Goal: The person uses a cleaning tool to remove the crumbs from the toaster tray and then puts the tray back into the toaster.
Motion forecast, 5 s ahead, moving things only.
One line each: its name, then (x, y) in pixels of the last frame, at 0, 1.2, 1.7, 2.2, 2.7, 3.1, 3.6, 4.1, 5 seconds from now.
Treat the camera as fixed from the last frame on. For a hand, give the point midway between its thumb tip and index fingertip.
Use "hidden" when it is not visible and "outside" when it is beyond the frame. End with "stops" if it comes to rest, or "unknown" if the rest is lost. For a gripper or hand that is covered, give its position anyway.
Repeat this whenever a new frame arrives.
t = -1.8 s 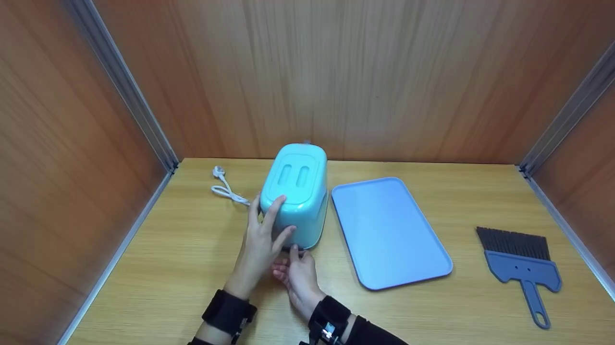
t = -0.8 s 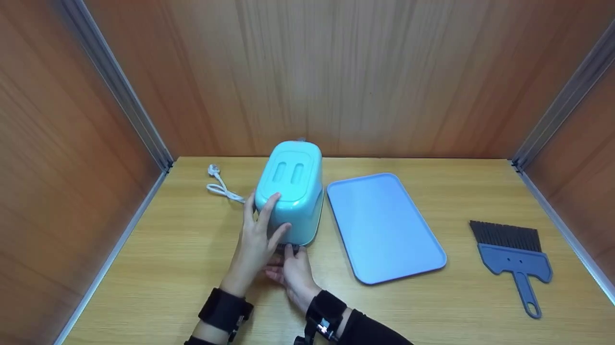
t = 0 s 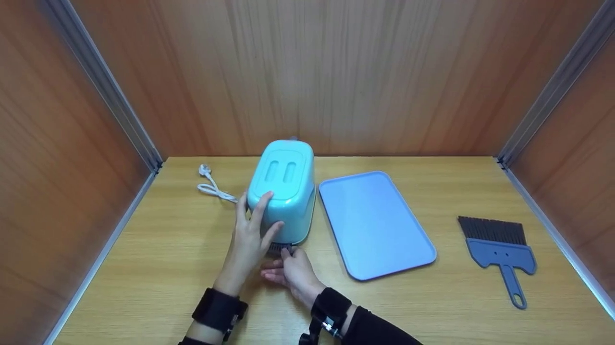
metal toaster crumb tray with gray handle: (279, 248) (278, 251) (278, 251) (277, 252) (276, 257) (274, 260) (274, 262) (275, 268) (287, 286)
right hand: (278, 250) (274, 254) (269, 249) (268, 251) (268, 262) (266, 268) (265, 274) (264, 285) (282, 315)

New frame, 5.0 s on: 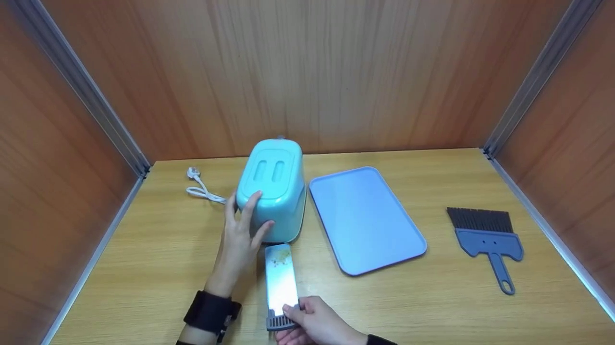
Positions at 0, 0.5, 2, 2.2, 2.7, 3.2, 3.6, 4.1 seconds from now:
metal toaster crumb tray with gray handle: (281, 285) (302, 279) (327, 235) (328, 234) (327, 235) stops
left hand: (262, 207) (262, 206) (313, 247) (315, 247) (314, 246) (311, 245) (306, 243) (306, 243)
right hand: (276, 314) (297, 309) (315, 259) (315, 257) (314, 257) (332, 259) (381, 241) (454, 234)

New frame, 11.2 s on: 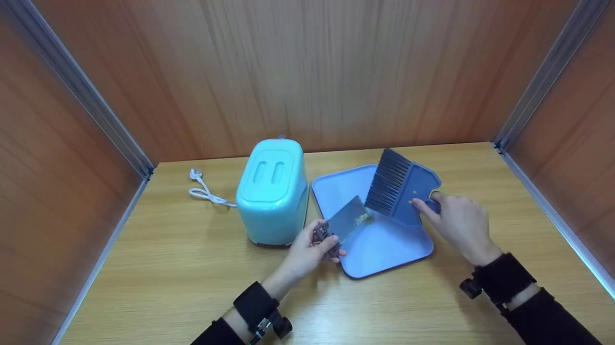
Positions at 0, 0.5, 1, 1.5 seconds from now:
blue hand brush with dark bristles: (406, 190) (404, 196) (387, 206) (380, 217)
right hand: (419, 207) (418, 209) (409, 223) (397, 231)

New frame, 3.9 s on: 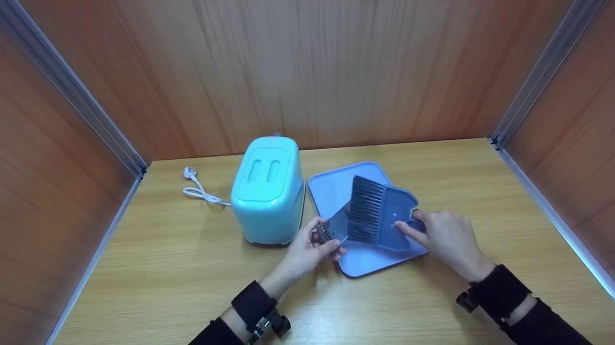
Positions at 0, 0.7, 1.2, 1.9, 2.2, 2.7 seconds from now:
blue hand brush with dark bristles: (383, 215) (409, 190) (403, 189) (406, 194) (402, 198) (399, 203)
right hand: (404, 230) (426, 207) (422, 211) (425, 214) (423, 216) (423, 223)

